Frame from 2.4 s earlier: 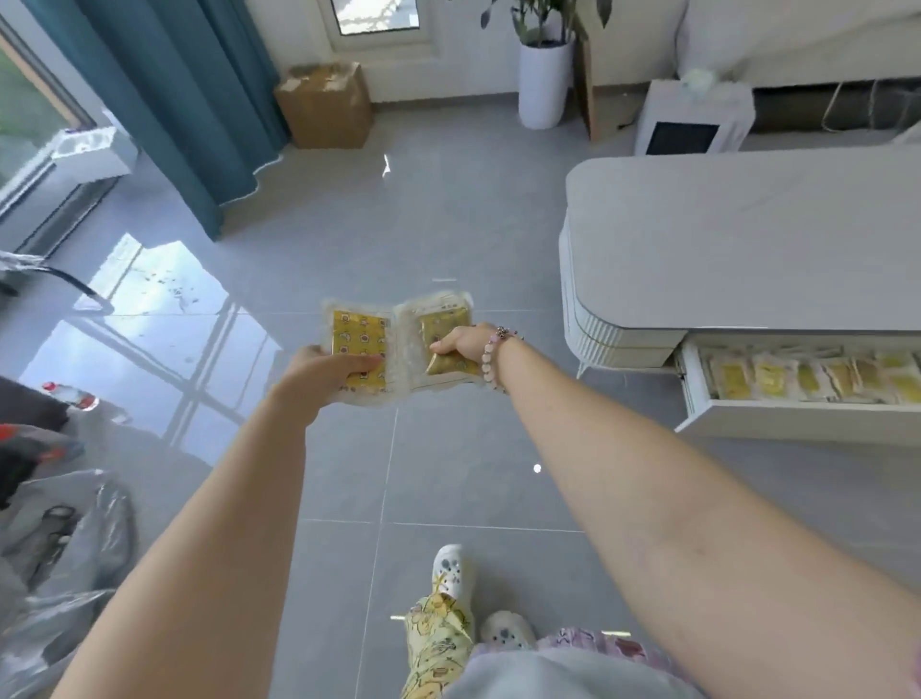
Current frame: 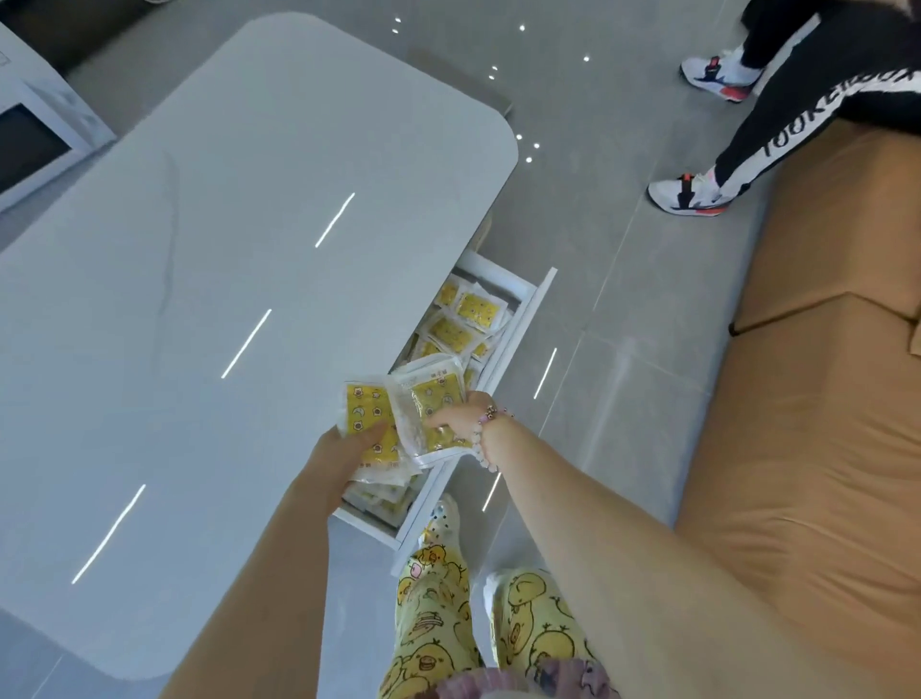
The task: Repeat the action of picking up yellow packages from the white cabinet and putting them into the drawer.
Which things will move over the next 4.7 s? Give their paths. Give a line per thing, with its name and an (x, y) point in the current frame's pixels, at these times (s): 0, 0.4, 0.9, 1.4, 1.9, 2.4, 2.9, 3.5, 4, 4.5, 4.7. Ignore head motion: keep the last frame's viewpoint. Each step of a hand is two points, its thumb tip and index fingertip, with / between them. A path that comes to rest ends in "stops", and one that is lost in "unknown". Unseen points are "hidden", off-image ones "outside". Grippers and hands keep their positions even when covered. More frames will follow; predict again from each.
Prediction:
stack of yellow packets: (373, 424) (379, 443) (402, 418) (404, 408) (402, 407) (404, 389) hidden hidden hidden hidden hidden
stack of yellow packets: (437, 408) (446, 405) (433, 378) (434, 374) (434, 370) (425, 354) hidden hidden hidden hidden hidden
left hand: (388, 425)/(387, 424) (387, 442)/(391, 446) (404, 419)/(396, 429) (404, 410)/(399, 426) (404, 412)/(376, 429) (406, 387)/(392, 390) outside unknown
right hand: (426, 422)/(448, 404) (441, 407)/(446, 404) (439, 377)/(445, 377) (449, 374)/(446, 362) (454, 364)/(452, 348) (426, 340)/(426, 320) (24, 92)/(3, 42) unknown

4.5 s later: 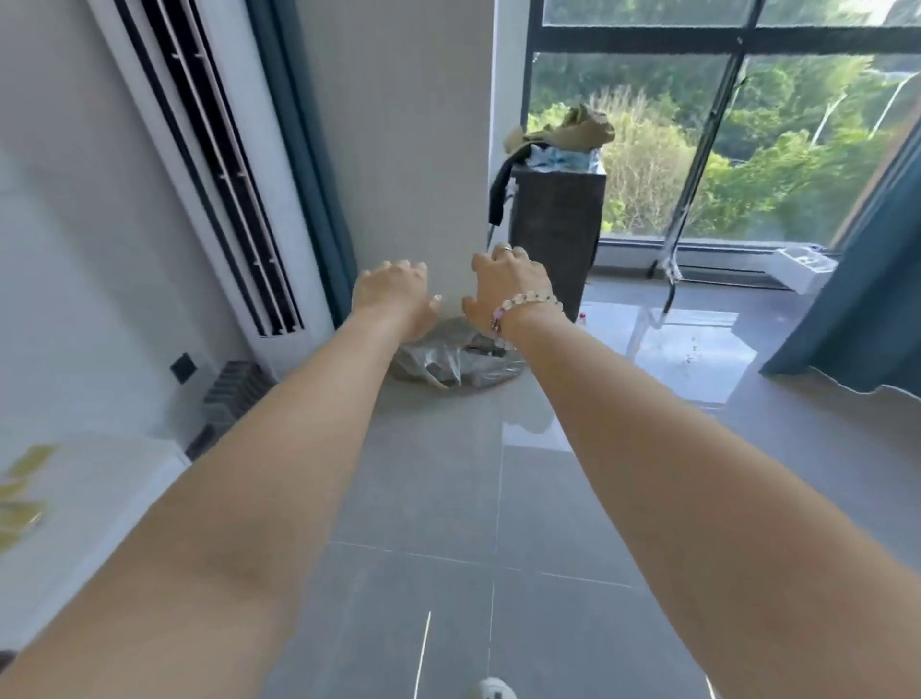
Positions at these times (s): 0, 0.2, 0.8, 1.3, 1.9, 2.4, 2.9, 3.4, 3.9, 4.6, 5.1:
stack of yellow packets: hidden (12, 521) (12, 521) (12, 521) (12, 521) (12, 521) (12, 521) (20, 515) (31, 515) outside outside
left hand: (438, 292)/(415, 276) (387, 271)/(363, 259) (175, 337)/(146, 337) outside outside outside outside outside outside outside outside
right hand: (471, 289)/(478, 256) (419, 261)/(427, 243) (206, 318)/(213, 303) outside/(6, 289) outside outside (46, 458)/(64, 446) (16, 521)/(48, 499) (27, 525)/(58, 505) (8, 509)/(16, 491) (16, 504)/(5, 493)

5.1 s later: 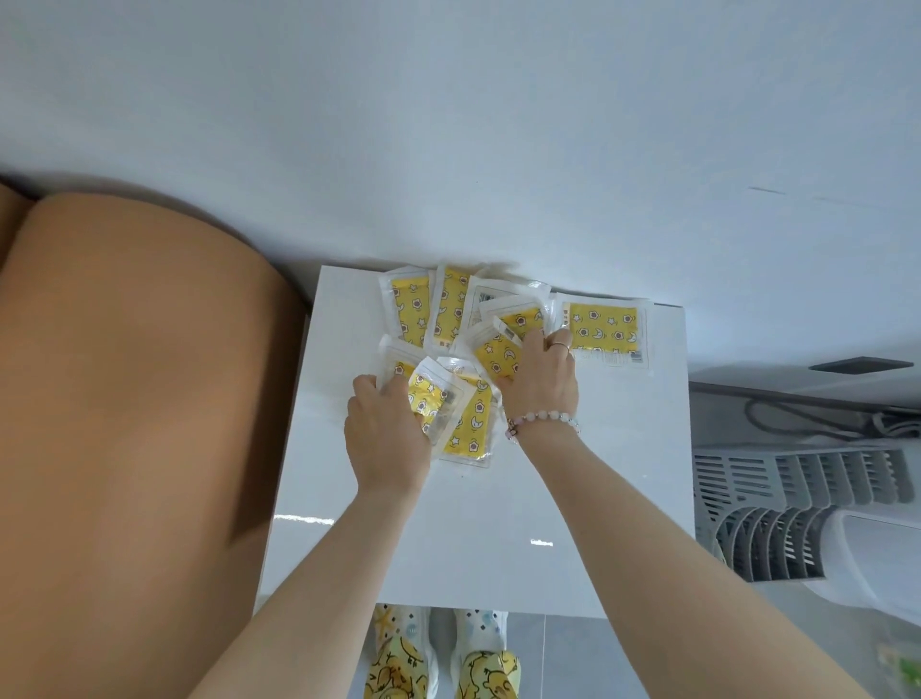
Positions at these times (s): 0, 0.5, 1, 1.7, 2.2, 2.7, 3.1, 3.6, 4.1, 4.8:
stack of yellow packets: (424, 401) (410, 381) (475, 291) hidden hidden hidden hidden hidden hidden hidden
stack of yellow packets: (501, 360) (521, 347) (649, 325) hidden hidden hidden hidden hidden hidden hidden
left hand: (424, 411)/(401, 378) (408, 381)/(384, 346) (467, 279)/(372, 131) unknown
right hand: (510, 372)/(528, 338) (520, 370)/(566, 299) (597, 323)/(635, 320) unknown

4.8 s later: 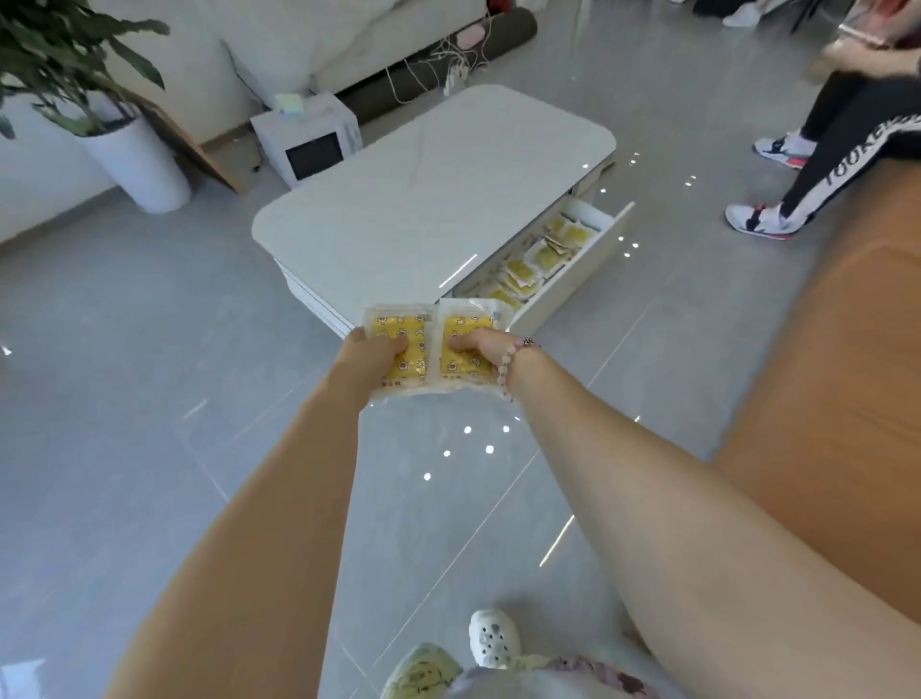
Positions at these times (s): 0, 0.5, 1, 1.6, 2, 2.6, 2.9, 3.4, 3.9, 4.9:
stack of yellow packets: (399, 349) (471, 232) (520, 177) (615, 147) (588, 179) (515, 269) (499, 296) (495, 299) (497, 299) (533, 166)
stack of yellow packets: (471, 347) (525, 269) (566, 220) (634, 191) (609, 215) (539, 272) (516, 303) (507, 308) (510, 304) (548, 156)
left hand: (404, 335)/(390, 333) (474, 248)/(472, 246) (524, 195)/(518, 197) (606, 166)/(594, 171) (580, 193)/(576, 191) (518, 269)/(512, 272) (501, 293)/(492, 296) (497, 297)/(487, 301) (499, 300)/(476, 304) (447, 81)/(437, 73)
right hand: (444, 340)/(449, 354) (508, 256)/(510, 278) (547, 204)/(551, 227) (630, 171)/(629, 191) (601, 192)/(600, 204) (540, 253)/(543, 250) (519, 283)/(521, 284) (516, 292)/(520, 287) (521, 288)/(528, 277) (487, 57)/(478, 53)

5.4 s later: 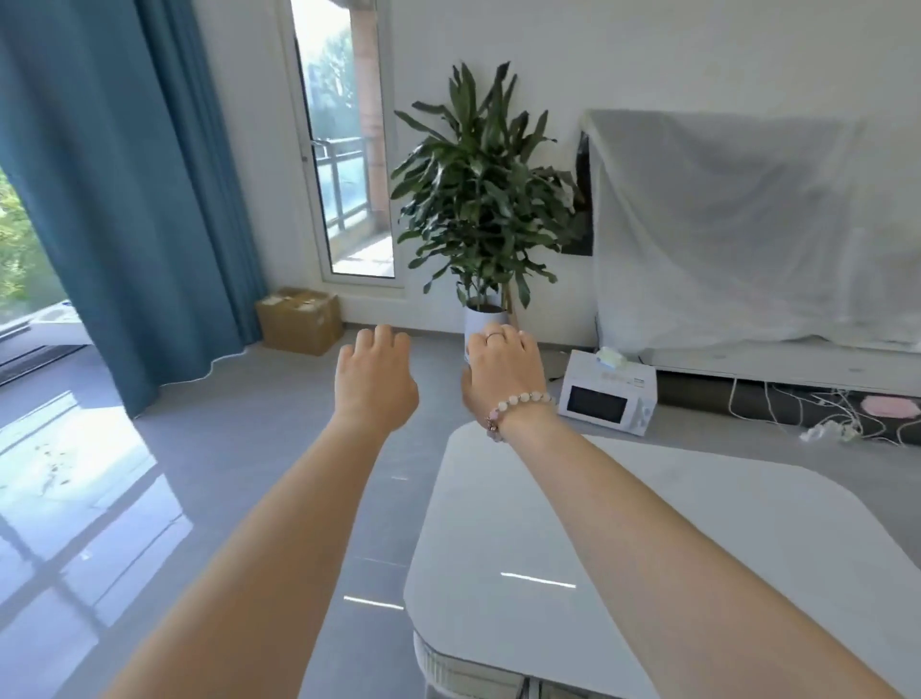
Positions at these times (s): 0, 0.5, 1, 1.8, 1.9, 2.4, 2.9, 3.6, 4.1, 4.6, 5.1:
left hand: (405, 366)/(398, 344) outside outside unknown
right hand: (473, 358)/(473, 341) outside/(7, 369) outside unknown

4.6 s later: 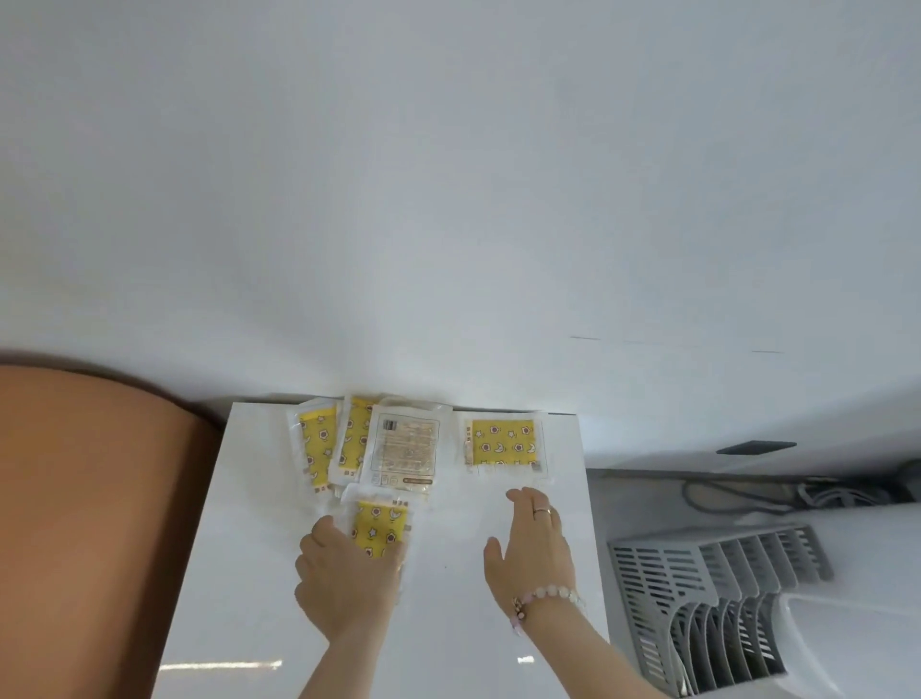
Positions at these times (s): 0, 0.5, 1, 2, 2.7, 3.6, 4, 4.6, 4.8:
yellow patterned packets: (378, 538) (379, 550) (409, 460) (439, 499) (515, 544) (591, 590) (587, 595) (565, 596) (568, 591)
yellow patterned packet: (504, 441) (504, 441) (504, 441) (504, 441) (504, 441) (513, 454) (489, 455) (424, 437) (426, 440)
left hand: (405, 540)/(327, 527) (389, 537)/(359, 545) (422, 458)/(387, 461) (455, 490)/(417, 486) (531, 544)/(501, 475) (507, 474)/(487, 414) (485, 471)/(463, 457) (421, 463)/(402, 445) (426, 472)/(400, 416)
right hand: (492, 523)/(505, 478) (480, 561)/(495, 511) (499, 596)/(510, 549) (514, 527)/(546, 508) (490, 527)/(483, 522) (574, 575)/(560, 573) (568, 576)/(562, 581) (542, 578)/(540, 577) (547, 572)/(546, 572)

